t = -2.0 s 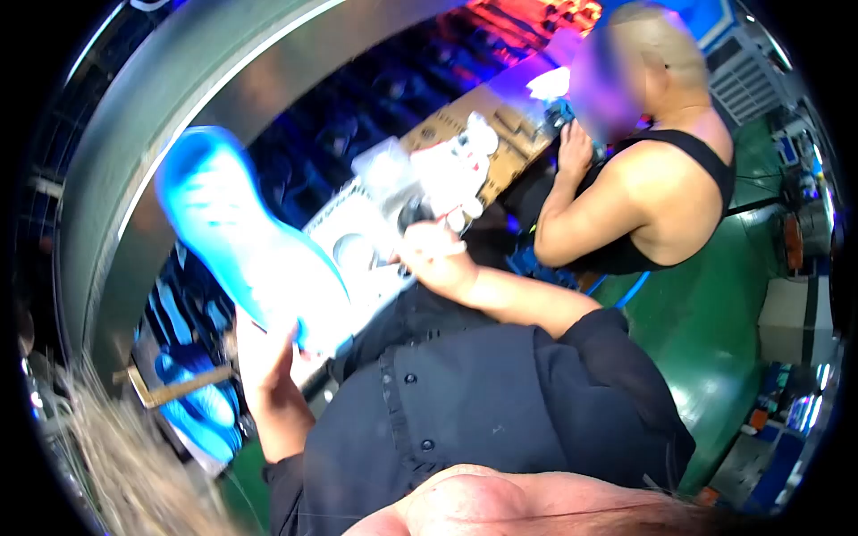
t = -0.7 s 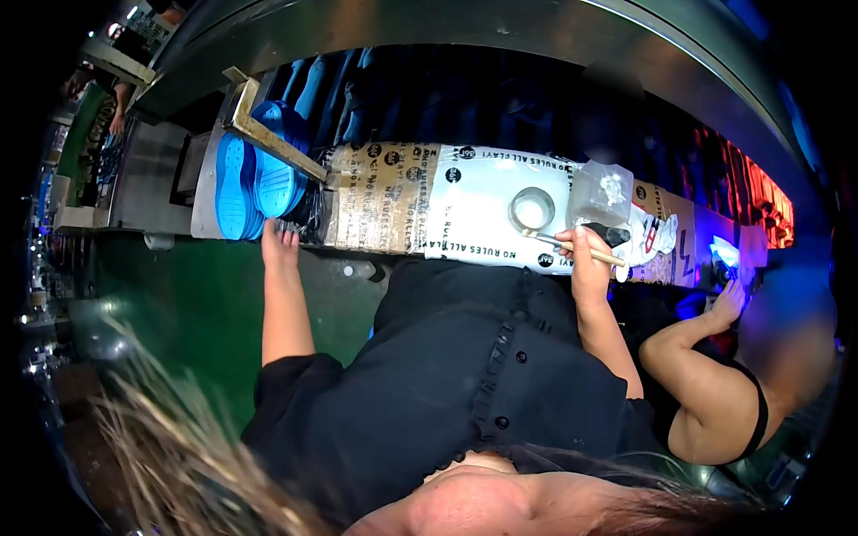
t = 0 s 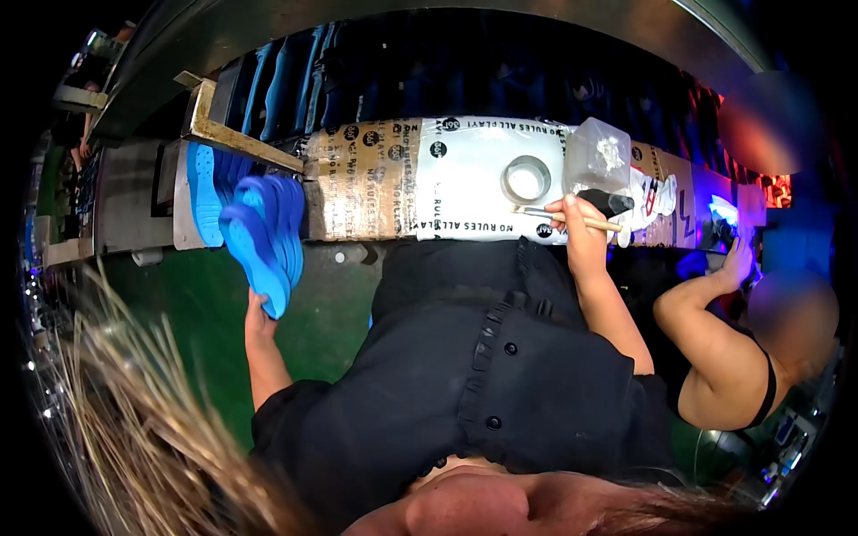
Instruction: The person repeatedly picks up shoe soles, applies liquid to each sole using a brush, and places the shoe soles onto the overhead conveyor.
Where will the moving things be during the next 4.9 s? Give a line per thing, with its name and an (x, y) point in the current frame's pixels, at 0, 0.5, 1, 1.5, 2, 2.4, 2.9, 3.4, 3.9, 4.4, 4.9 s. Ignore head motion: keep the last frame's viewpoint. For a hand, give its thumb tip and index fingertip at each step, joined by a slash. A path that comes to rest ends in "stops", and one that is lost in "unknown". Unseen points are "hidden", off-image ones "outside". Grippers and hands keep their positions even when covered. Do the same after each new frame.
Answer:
wooden-handled brush: (568, 218) (595, 226) (569, 194) (560, 189) (620, 219) (580, 241) (581, 236) (576, 235) (569, 238) (571, 233) (621, 231)
stack of blue shoe soles: (257, 252) (371, 186) (393, 180) (391, 179) (409, 110) (439, 91) (437, 103) (437, 103) (433, 114) (431, 125) (474, 85)
stack of blue shoe soles: (272, 239) (414, 185) (440, 178) stops
stack of blue shoe soles: (287, 230) (403, 183) (418, 179) hidden hidden hidden hidden hidden hidden hidden hidden
left hand: (265, 297)/(260, 273) (363, 251)/(358, 229) (377, 231)/(367, 216) (373, 221)/(372, 203) (455, 191)/(435, 159) (495, 198)/(485, 170) (491, 201)/(487, 178) (489, 200)/(486, 177) (497, 201)/(495, 176) (501, 201)/(500, 179) (529, 188)/(514, 153)
right hand: (567, 198)/(550, 210) (581, 207)/(567, 210) (561, 187)/(556, 188) (548, 184)/(545, 185) (619, 197)/(594, 196) (567, 231)/(564, 227) (573, 223)/(567, 224) (568, 220)/(563, 220) (557, 224)/(553, 226) (556, 219)/(556, 223) (619, 212)/(605, 212)

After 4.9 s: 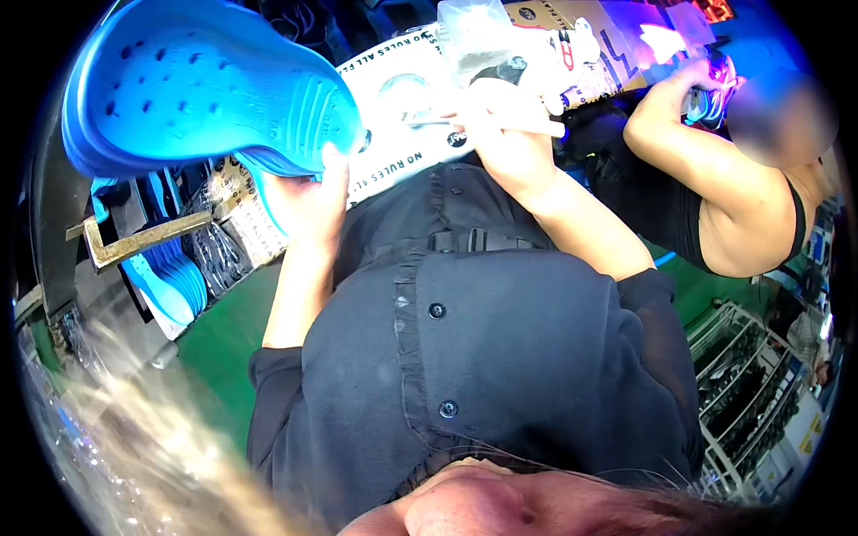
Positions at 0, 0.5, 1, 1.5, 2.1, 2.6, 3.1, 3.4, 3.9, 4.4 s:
wooden-handled brush: (485, 123) (478, 161) (484, 157) (502, 156) (523, 139) (506, 145) (522, 145) (525, 146) (528, 142) (526, 149)
stack of blue shoe soles: (221, 96) (207, 127) (210, 104) (292, 151) (299, 139) (212, 201) (305, 124) (333, 125) (225, 169) (304, 143)
left hand: (334, 147)/(299, 123) (317, 183)/(267, 159) (325, 176)/(281, 148) (283, 205)/(301, 195) (297, 181)/(320, 163) (272, 167)/(268, 158) (319, 105)/(312, 87) (333, 110)/(332, 94) (296, 169)/(285, 161) (308, 179)/(320, 176)
right hand: (464, 103)/(451, 110) (448, 145)/(436, 144) (459, 139)/(444, 141) (483, 131)/(464, 141) (513, 114)/(487, 120) (489, 119)/(468, 131) (510, 118)/(485, 131) (512, 123)/(489, 131) (515, 119)/(491, 128) (514, 125)/(486, 134)

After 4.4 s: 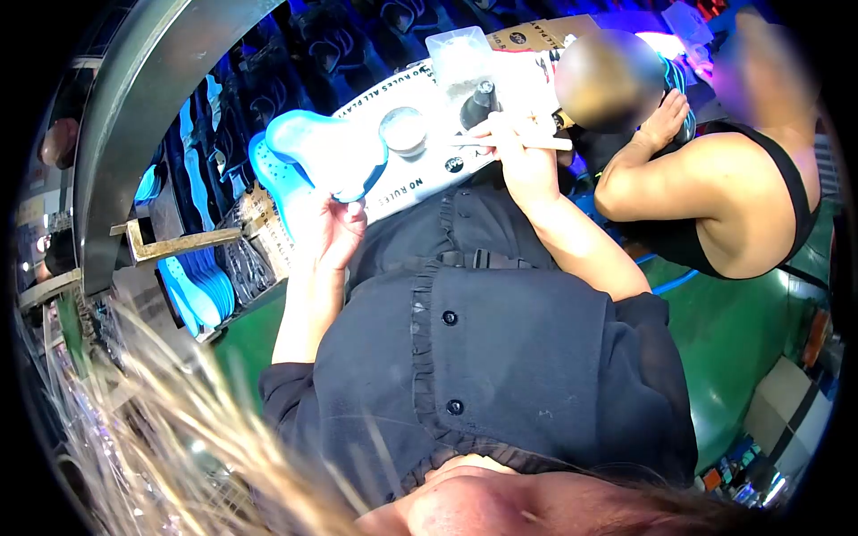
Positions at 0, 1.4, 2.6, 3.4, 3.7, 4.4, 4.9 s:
wooden-handled brush: (509, 142) (512, 133) (419, 138) (446, 136) (460, 135) (417, 163) (413, 169)
stack of blue shoe soles: (190, 292) (190, 292) (241, 311) (255, 219) (230, 228) (261, 132) (260, 136)
stack of blue shoe soles: (205, 288) (205, 288) (249, 296) (263, 219) (257, 225) stops
stack of blue shoe soles: hidden hidden (252, 281) (268, 221) (259, 226) stops
left hand: (330, 180)/(340, 179) (293, 144)/(292, 134) (265, 347)/(261, 340) (259, 258)/(247, 259) (231, 274)/(232, 257) (330, 182)/(293, 161) (329, 187)/(296, 167)
right hand: (495, 122)/(474, 134) (489, 120)/(481, 130) (410, 118)/(406, 136) (433, 118)/(425, 136) (444, 117)/(436, 130) (394, 156)/(397, 161) (396, 164)/(396, 166)

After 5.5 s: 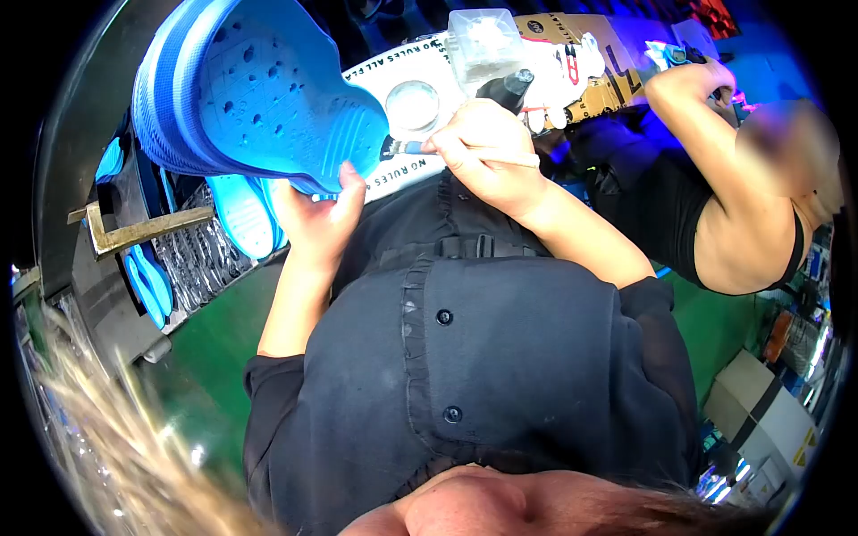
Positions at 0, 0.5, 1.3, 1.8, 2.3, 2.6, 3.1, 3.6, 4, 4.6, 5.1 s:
wooden-handled brush: (459, 151) (454, 152) (506, 133) (536, 135) (552, 132) (567, 135) (566, 135) (500, 125) (493, 124) (456, 156) (452, 160)
stack of blue shoe soles: (282, 164) (282, 164) (282, 164) (282, 164) (282, 164) (282, 164) (282, 164) (282, 164) (279, 166) (249, 90) (246, 90)
stack of blue shoe soles: (261, 99) (262, 101) (245, 82) (267, 90) (321, 19) hidden hidden hidden hidden hidden hidden
left hand: (349, 166)/(324, 152) (348, 168)/(326, 150) (325, 163)/(266, 126) (335, 153)/(297, 126) (348, 131)/(324, 60) unknown
right hand: (433, 149)/(438, 149) (428, 145)/(433, 146) (489, 105)/(473, 122) (536, 111)/(510, 126) (528, 115)/(516, 126) (562, 116)/(546, 129) (557, 113)/(538, 127) (480, 105)/(467, 123) (474, 105)/(460, 121) (427, 150)/(424, 152) (421, 154)/(427, 153)

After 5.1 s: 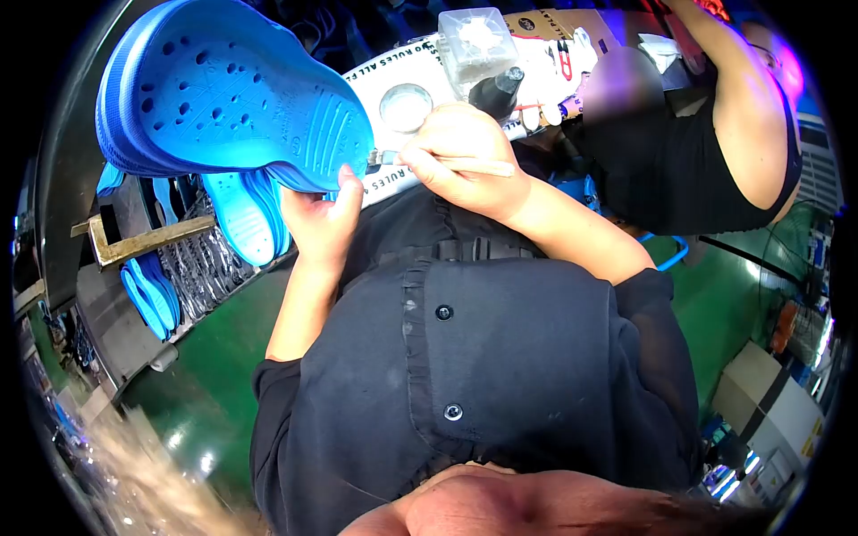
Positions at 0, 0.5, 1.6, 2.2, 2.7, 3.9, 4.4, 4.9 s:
wooden-handled brush: (442, 162) (437, 163) (503, 149) (562, 139) (531, 133) (455, 150) (450, 155) (445, 158)
stack of blue shoe soles: (239, 102) (236, 109) (184, 152) hidden hidden hidden hidden hidden
stack of blue shoe soles: (243, 214) (243, 214) (243, 214) (243, 214) (243, 214) (255, 99) (253, 94) (243, 105)
left hand: (349, 170)/(325, 148) (347, 169)/(332, 154) (317, 161)/(274, 139) unknown
right hand: (412, 157)/(417, 156) (410, 161)/(418, 161) (473, 129)/(462, 131) (548, 121)/(537, 135) (513, 115)/(502, 128) (423, 142)/(425, 150) (424, 154)/(422, 150) (424, 155)/(426, 156)

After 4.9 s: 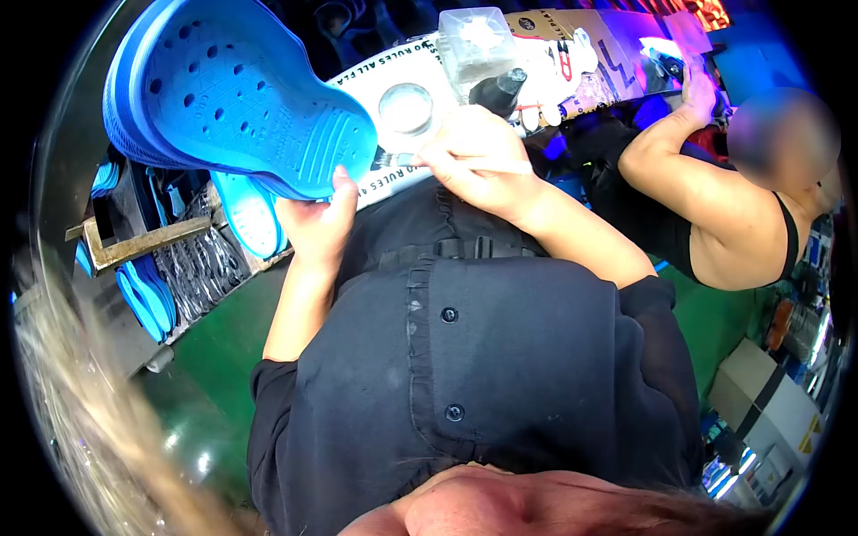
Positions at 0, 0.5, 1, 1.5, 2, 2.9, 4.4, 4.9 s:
wooden-handled brush: (449, 161) (461, 157) (516, 144) (557, 136) (555, 135) (421, 106) (445, 152) (440, 149)
stack of blue shoe soles: (354, 171) (354, 171) (354, 171) (354, 171) (354, 171) (354, 171) (233, 113) (236, 132)
stack of blue shoe soles: (241, 105) (220, 129) (186, 86) hidden hidden hidden hidden hidden
left hand: (343, 172)/(326, 151) (342, 170)/(317, 148) (317, 155)/(284, 122) unknown
right hand: (428, 158)/(430, 159) (430, 152)/(432, 158) (485, 125)/(473, 132) (546, 116)/(532, 129) (535, 119)/(525, 132) (401, 111)/(407, 109) (414, 151)/(415, 148) (414, 144)/(419, 146)

